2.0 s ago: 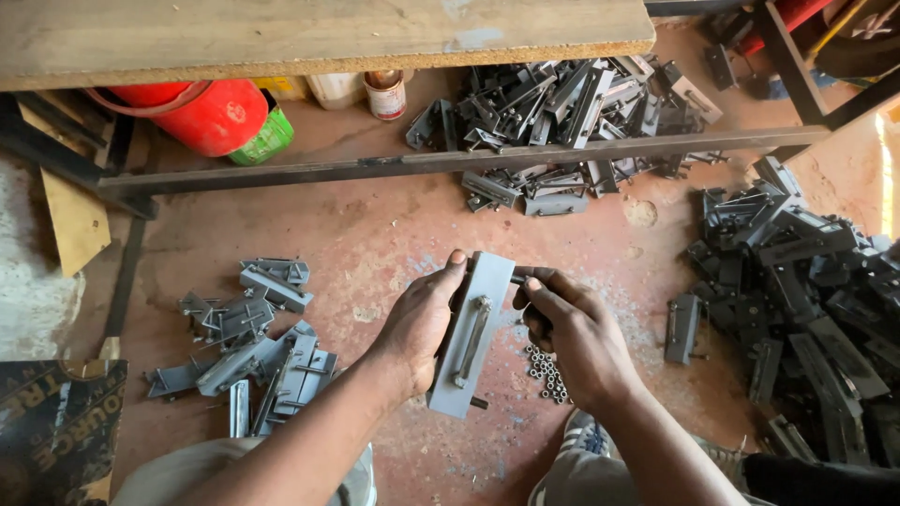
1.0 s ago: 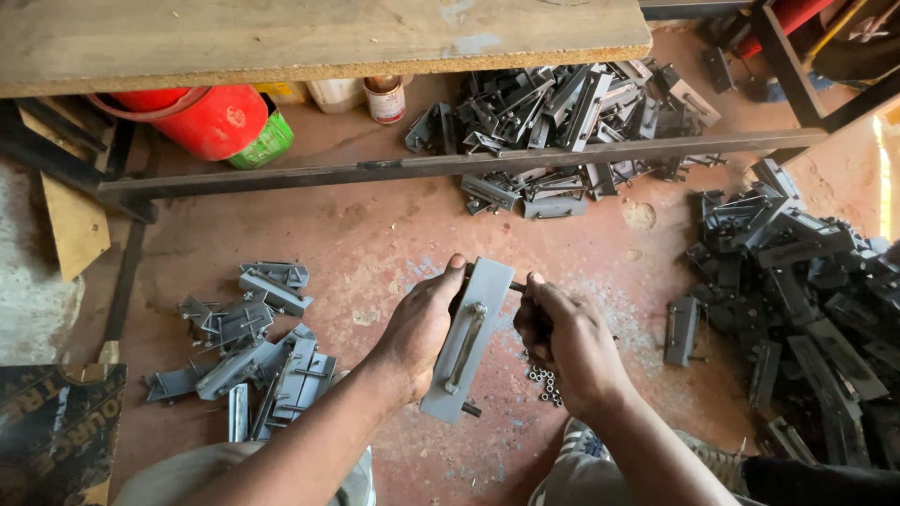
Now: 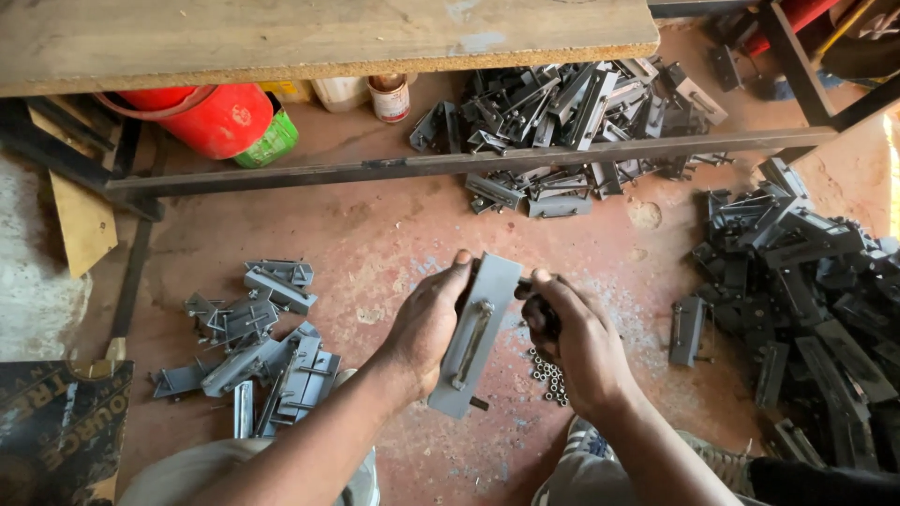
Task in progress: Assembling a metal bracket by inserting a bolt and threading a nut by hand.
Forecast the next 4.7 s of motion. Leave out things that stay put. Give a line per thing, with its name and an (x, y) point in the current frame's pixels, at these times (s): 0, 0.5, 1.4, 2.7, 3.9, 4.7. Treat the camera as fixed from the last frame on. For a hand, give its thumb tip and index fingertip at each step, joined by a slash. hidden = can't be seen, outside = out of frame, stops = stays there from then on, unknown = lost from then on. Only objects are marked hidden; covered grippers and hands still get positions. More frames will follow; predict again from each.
grey metal bracket with handle and bolts: (474, 335) (479, 339) (477, 337) (454, 309) (427, 284) (434, 282)
small steel nut: (526, 288) hidden hidden (478, 247) (440, 233) (451, 228)
left hand: (463, 252)/(496, 295) (478, 259)/(499, 304) (470, 253)/(481, 303) (409, 238)/(451, 274) (435, 239)/(428, 246) (442, 243)/(439, 244)
right hand: (540, 275)/(518, 306) (538, 279)/(549, 325) (536, 279)/(534, 314) (530, 305)/(520, 301) (483, 342)/(480, 328) (481, 327)/(485, 348)

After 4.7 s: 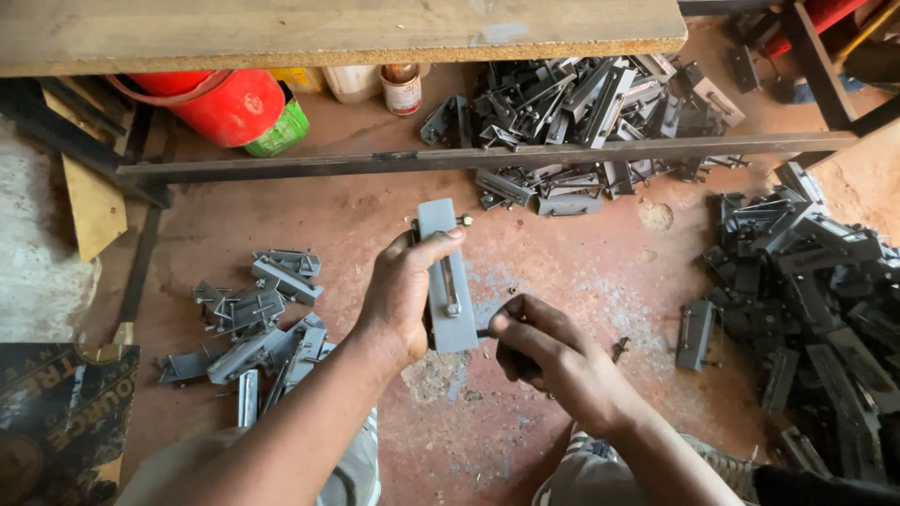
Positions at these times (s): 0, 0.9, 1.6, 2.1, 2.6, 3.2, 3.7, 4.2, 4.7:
grey metal bracket with handle and bolts: (447, 275) (448, 277) (453, 281) (454, 284) (464, 292) (460, 286) (463, 286) (457, 280) (486, 301)
small steel nut: (467, 221) (468, 219) (477, 220) (478, 224) (490, 231) (486, 223) (490, 223) (483, 215) hidden
small steel nut: (492, 332) (494, 332) (498, 338) (493, 342) hidden hidden hidden hidden (508, 368)
left hand: (457, 236)/(453, 236) (457, 233)/(459, 231) (464, 237)/(465, 235) (467, 242)/(469, 240) (482, 254)/(481, 246) (474, 246)/(470, 240) (477, 248)/(476, 240) (468, 240)/(461, 240) (503, 257)/(497, 251)
right hand: (495, 322)/(498, 343) (497, 326)/(503, 346) (503, 315)/(490, 345) (491, 326)/(509, 374) (487, 326)/(517, 388) (489, 336)/(501, 362) (486, 345)/(496, 359) (488, 341)/(507, 369) (508, 311)/(512, 334)

